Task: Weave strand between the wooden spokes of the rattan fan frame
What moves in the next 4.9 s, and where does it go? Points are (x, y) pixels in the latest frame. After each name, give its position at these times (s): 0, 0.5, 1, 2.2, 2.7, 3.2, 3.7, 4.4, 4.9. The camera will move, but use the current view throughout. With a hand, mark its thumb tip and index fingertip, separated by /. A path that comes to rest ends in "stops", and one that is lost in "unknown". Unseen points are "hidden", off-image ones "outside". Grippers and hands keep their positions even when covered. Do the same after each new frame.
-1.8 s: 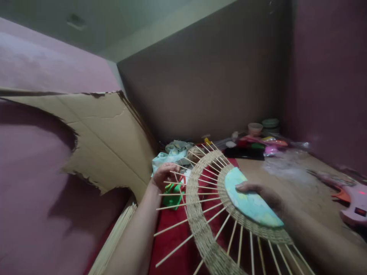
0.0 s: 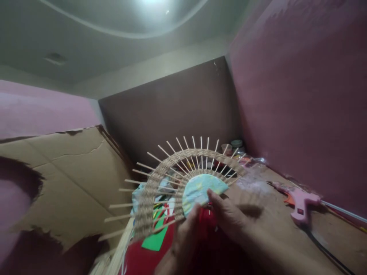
woven rattan fan frame with wooden spokes: hidden (202, 179) (186, 173) (172, 166) (169, 165) (168, 165) (173, 169) (183, 184) (191, 186)

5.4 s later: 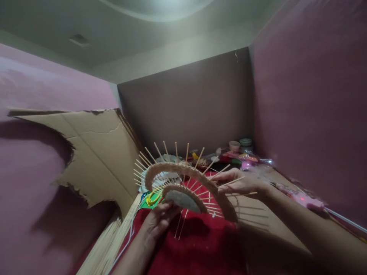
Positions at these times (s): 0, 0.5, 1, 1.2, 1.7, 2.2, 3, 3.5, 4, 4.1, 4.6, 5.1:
woven rattan fan frame with wooden spokes: (186, 186) (196, 194) (198, 197) (197, 195) (196, 191) (198, 191) (203, 191) (200, 190) (193, 179) (192, 179) (191, 178) (196, 183)
thin tan weaving strand: hidden hidden hidden hidden (231, 172) (233, 175) (227, 180) (235, 195) (246, 180) (247, 180) (246, 181) (230, 182)
left hand: (172, 205)/(171, 199) (187, 195)/(189, 188) (209, 188)/(211, 189) (208, 184)/(209, 191) (213, 179)/(215, 185) (214, 178)/(214, 184) (220, 174)/(223, 168) (225, 189)/(224, 195) (213, 176)/(213, 177) (213, 175)/(212, 176) (212, 170)/(210, 176) (217, 180)/(217, 184)
right hand: (220, 193)/(207, 184) (224, 200)/(212, 191) (224, 202)/(212, 191) (226, 194)/(215, 186) (241, 171)/(244, 174) (244, 173)/(249, 174) (242, 201)/(238, 201) (242, 199)/(239, 199) (248, 176)/(249, 178) (249, 177)/(250, 177) (249, 179)/(251, 181) (238, 199)/(236, 201)

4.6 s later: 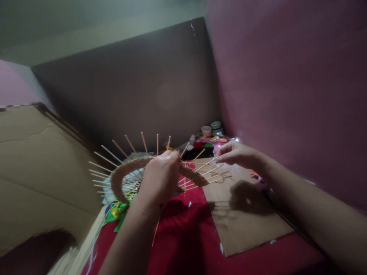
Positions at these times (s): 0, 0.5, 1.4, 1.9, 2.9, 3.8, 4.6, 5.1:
woven rattan fan frame with wooden spokes: (154, 176) (160, 181) (160, 188) (160, 190) (142, 180) (142, 181) (147, 170) (163, 170)
thin tan weaving strand: (214, 165) (201, 169) (183, 162) (204, 170) (209, 166) (198, 171) hidden hidden
left hand: (178, 162)/(177, 168) (185, 172)/(185, 176) (197, 193)/(205, 184) (201, 193)/(207, 193) (180, 171)/(178, 177) (179, 174)/(180, 182) (184, 160)/(188, 153) (198, 180)/(203, 185)
right hand: (217, 162)/(219, 163) (209, 185)/(209, 187) (210, 192)/(209, 195) unknown

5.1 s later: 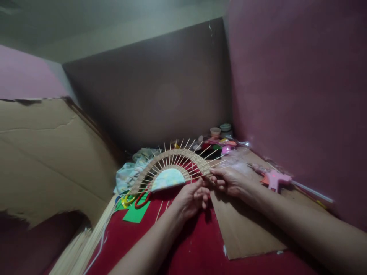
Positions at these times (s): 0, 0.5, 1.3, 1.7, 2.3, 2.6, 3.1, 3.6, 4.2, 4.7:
woven rattan fan frame with wooden spokes: (171, 167) (165, 168) (161, 171) (161, 171) (161, 169) (163, 170) (163, 173) (162, 171) (161, 171) (166, 173)
thin tan weaving strand: hidden hidden (217, 172) (219, 179) (214, 185) (213, 185) (217, 176) (221, 167) hidden hidden
left hand: (205, 180)/(210, 185) (204, 170)/(208, 174) (200, 174)/(202, 176) (198, 174)/(199, 174) (199, 174)/(198, 175) (202, 177)/(201, 176) (203, 179)/(203, 180) (202, 179)/(202, 180) (201, 179)/(201, 180) (207, 183)/(208, 179)
right hand: (209, 171)/(213, 174) (206, 179)/(213, 193) (217, 166)/(228, 171) (218, 171)/(226, 175) (210, 177)/(215, 179) (208, 174)/(213, 175) (211, 175)/(215, 176) (226, 165)/(233, 166) (210, 168)/(210, 170) (207, 170)/(209, 171)

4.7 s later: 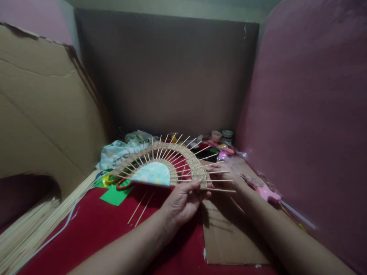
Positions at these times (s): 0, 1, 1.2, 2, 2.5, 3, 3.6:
woven rattan fan frame with wooden spokes: (162, 161) (161, 162) (162, 163) (169, 167) (170, 166) (178, 170) (179, 170)
left hand: (202, 182)/(204, 179) (201, 184)/(203, 180) (202, 185)/(204, 180) (211, 192)/(215, 190) (212, 195)/(216, 193) (222, 207)/(227, 207) (222, 211)/(229, 208)
right hand: (205, 170)/(206, 172) (217, 167)/(219, 171) (219, 161)/(219, 166) (209, 176)/(207, 176) (209, 170)/(210, 173) (218, 158)/(217, 157) (223, 150)/(222, 144)

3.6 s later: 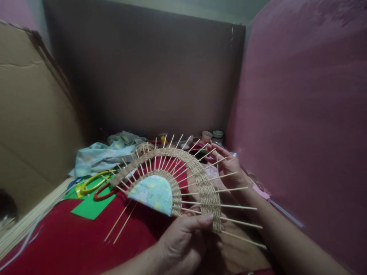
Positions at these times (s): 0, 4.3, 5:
woven rattan fan frame with wooden spokes: (167, 174) (163, 163) (170, 169)
left hand: (214, 217)/(221, 214) (193, 182)/(201, 205) (234, 270)/(240, 259)
right hand: (214, 152)/(212, 145) (198, 180)/(195, 203) (207, 168)/(196, 162)

